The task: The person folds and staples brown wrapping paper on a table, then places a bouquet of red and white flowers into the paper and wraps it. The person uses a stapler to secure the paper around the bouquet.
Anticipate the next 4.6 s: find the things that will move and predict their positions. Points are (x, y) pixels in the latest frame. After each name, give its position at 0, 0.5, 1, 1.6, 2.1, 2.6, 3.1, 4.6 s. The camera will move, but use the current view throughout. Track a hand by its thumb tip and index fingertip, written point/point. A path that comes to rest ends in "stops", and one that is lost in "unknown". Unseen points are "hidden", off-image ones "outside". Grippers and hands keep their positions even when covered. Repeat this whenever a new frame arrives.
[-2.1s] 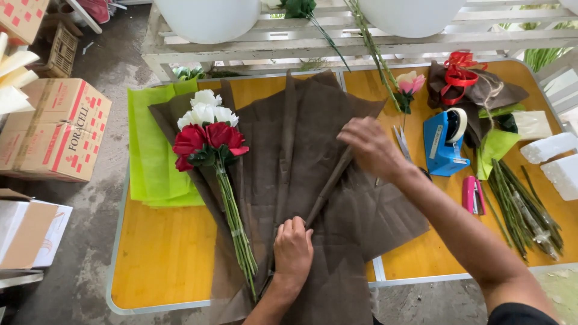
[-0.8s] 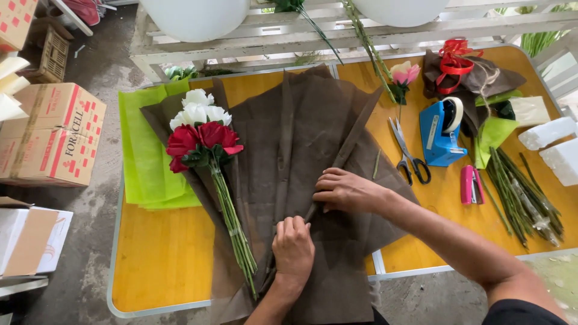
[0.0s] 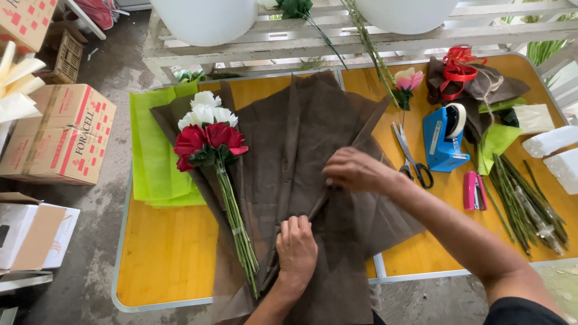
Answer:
left hand: (306, 226)/(306, 230) (296, 234)/(307, 210) (306, 227)/(305, 226) (305, 228)/(305, 229) (311, 228)/(306, 223) (320, 212)/(323, 200) (319, 211)/(320, 200) (326, 206)/(326, 196)
right hand: (329, 184)/(326, 173) (347, 161)/(354, 159) (336, 192)/(326, 180) (356, 163)/(350, 150) (320, 210)/(317, 208) (341, 182)/(339, 174) (329, 207)/(323, 194) (465, 143)/(463, 146)

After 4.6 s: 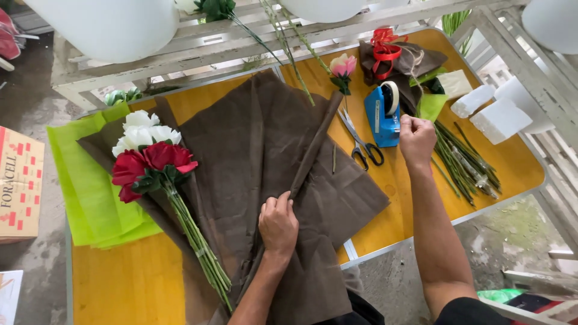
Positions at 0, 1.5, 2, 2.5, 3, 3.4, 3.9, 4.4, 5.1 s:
brown wrapping paper sheet: (282, 185) (282, 185) (282, 187) (280, 188) (273, 188) (269, 186) (271, 183) stops
piece of clear tape: hidden hidden (399, 140) (397, 139) (288, 187) (280, 181) (282, 189) (283, 188) (292, 185)
left hand: (289, 204)/(288, 194) (290, 203)/(287, 200) (290, 205)/(287, 202) (290, 206)/(287, 204) (291, 205)/(284, 199) (293, 208)/(277, 191) (276, 183)/(274, 181) (275, 181)/(276, 180) (276, 180)/(275, 176)
right hand: (404, 118)/(403, 121) (395, 140)/(400, 145) (397, 142)/(399, 144) (394, 142)/(392, 147) (295, 191)/(291, 187) (286, 187)/(281, 182) (282, 188)/(276, 186) (284, 189)/(278, 185) (301, 188)/(306, 173)

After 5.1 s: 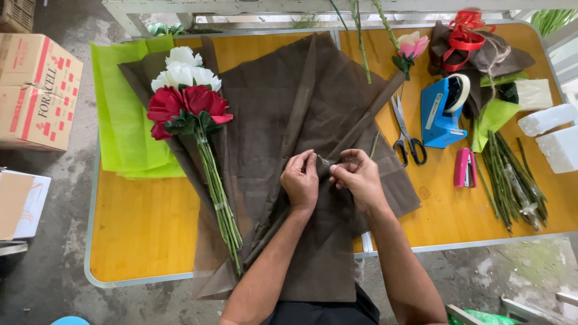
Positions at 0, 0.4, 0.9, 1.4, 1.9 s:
right hand: (333, 167)/(341, 153) (326, 166)/(333, 155) (326, 164)/(332, 154) (328, 167)/(333, 152) (328, 175)/(327, 159)

